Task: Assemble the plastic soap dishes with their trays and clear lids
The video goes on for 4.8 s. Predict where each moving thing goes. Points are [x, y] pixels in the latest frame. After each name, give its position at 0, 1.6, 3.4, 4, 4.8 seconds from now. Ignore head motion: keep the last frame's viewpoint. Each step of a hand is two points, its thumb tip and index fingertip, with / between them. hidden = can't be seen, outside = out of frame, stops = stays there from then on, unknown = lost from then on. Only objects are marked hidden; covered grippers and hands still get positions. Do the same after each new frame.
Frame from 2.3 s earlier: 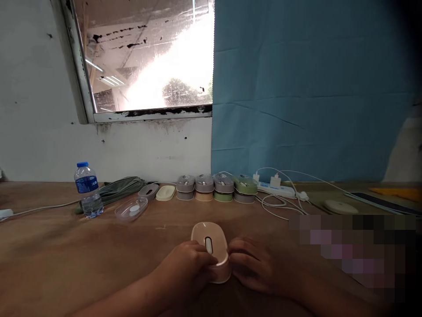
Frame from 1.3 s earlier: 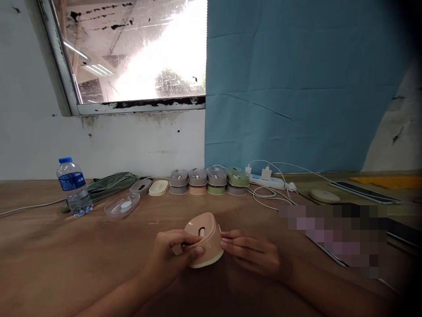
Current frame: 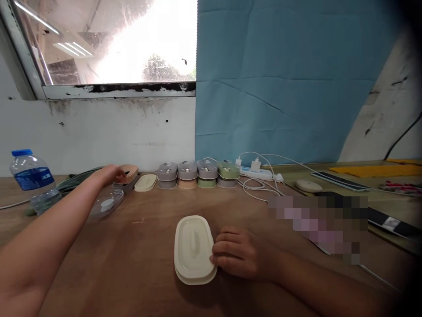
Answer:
cream soap dish base: [194, 249] [193, 248] hidden [149, 179] [150, 179]

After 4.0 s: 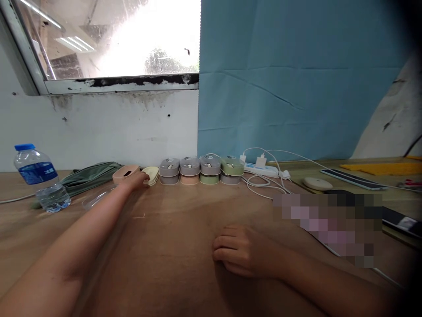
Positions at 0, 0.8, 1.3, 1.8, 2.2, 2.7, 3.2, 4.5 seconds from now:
grey soap dish tray: [169, 170] [169, 170] [169, 170] [169, 170] [169, 170] [170, 170] [173, 208] [191, 245]
clear soap dish lid: [169, 164] [169, 164] [169, 164] [169, 164] [169, 164] [170, 163] [170, 198] [157, 214]
left hand: [147, 187]/[149, 182] [148, 182]/[147, 184] [154, 167]/[153, 168] [159, 171]/[160, 168] [159, 165]/[160, 167] [177, 172]/[176, 160] [172, 221]/[174, 194] [164, 232]/[177, 229]
right hand: [223, 257]/[217, 261] [222, 257]/[216, 262] [221, 256]/[219, 259] [216, 247]/[222, 259] [215, 250]/[221, 258] [217, 250]/[217, 254] [225, 243]/[210, 241] [220, 253]/[203, 250]

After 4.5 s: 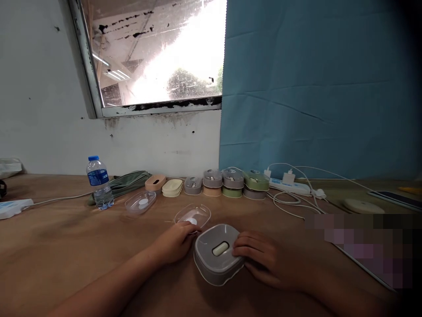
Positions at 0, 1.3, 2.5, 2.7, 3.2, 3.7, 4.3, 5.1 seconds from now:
grey soap dish tray: [220, 253] [220, 252] [173, 191] [162, 178] [159, 175] [159, 177] stops
clear soap dish lid: [193, 217] [143, 200] stops
cream soap dish base: [220, 249] [221, 249] [221, 258] [222, 260] [223, 258] [223, 257] [223, 256] [175, 172]
left hand: [195, 236]/[207, 235] [174, 225]/[179, 218] [174, 207]/[178, 197] [164, 189]/[166, 181] [159, 179]/[159, 174] [158, 183]/[157, 178] [177, 188]/[180, 184] [177, 180]/[176, 179]
right hand: [249, 262]/[233, 257] [250, 262]/[233, 257] [250, 264]/[240, 265] [251, 265]/[240, 265] [252, 266]/[240, 265] [251, 267]/[241, 265] [251, 265]/[241, 265] [253, 264]/[247, 269]

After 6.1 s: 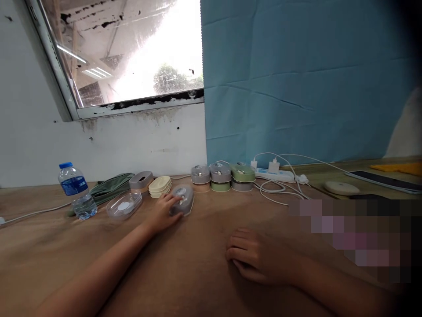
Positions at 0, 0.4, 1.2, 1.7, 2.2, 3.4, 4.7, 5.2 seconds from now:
grey soap dish tray: [182, 203] [195, 242] [203, 245] [203, 245] [203, 245] [193, 217] [150, 207] [148, 208]
clear soap dish lid: [181, 195] [193, 230] [172, 217] [120, 192] [122, 203] stops
cream soap dish base: [188, 212] [194, 238] [202, 243] [203, 243] [203, 243] [206, 251] [206, 250] [212, 243]
left hand: [181, 213]/[184, 199] [183, 258]/[185, 234] [168, 232]/[170, 234] [122, 204]/[124, 202] [123, 205]/[125, 197] [181, 220]/[187, 216] [148, 218]/[152, 209] unknown
right hand: [237, 259]/[230, 263] [238, 257]/[217, 249] [236, 255]/[217, 249] [237, 254]/[218, 249] [236, 254]/[216, 249] [234, 253]/[217, 244] [234, 254]/[222, 252] [237, 243]/[224, 238]

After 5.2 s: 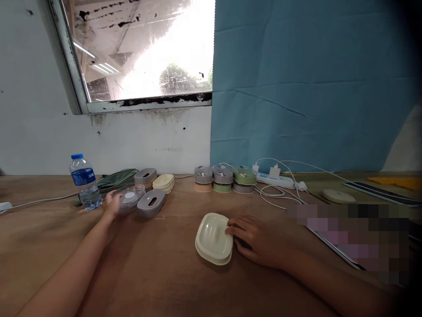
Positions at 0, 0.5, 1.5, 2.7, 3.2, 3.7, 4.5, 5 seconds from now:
cream soap dish base: [215, 238] [216, 237] [171, 174] [164, 177] stops
right hand: [238, 239]/[226, 235] [239, 239]/[227, 235] [240, 241]/[236, 246] [237, 246]/[235, 252] [238, 248]/[234, 253] [239, 248]/[234, 254] [219, 238]/[214, 237] [196, 186]/[197, 171]

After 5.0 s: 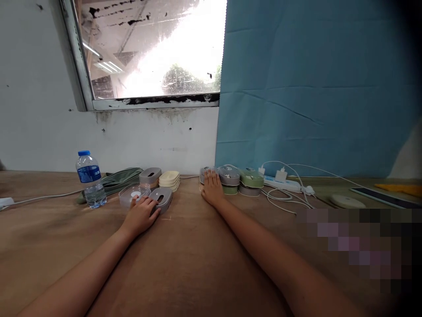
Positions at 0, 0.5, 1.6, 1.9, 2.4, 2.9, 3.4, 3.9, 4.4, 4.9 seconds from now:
grey soap dish with cream base: [208, 177] [204, 178] [213, 236] [214, 236] [219, 267] [219, 266] stops
clear soap dish lid: [208, 172] [204, 173] [213, 226] [213, 223] [207, 224] [207, 225] [143, 179] [137, 191] [136, 193] [136, 194]
left hand: [159, 209]/[160, 206] [159, 210]/[160, 203] [195, 243]/[204, 217] [199, 238]/[202, 216] [192, 209]/[192, 203] [193, 242]/[197, 242] [146, 190]/[148, 186] [137, 197]/[139, 194] [140, 201]/[133, 187] [140, 204]/[133, 190]
right hand: [203, 187]/[204, 172] [200, 181]/[198, 174] [241, 241]/[225, 238] [247, 242]/[230, 230] [243, 245]/[229, 233] [243, 247]/[231, 239] [245, 254]/[242, 255] stops

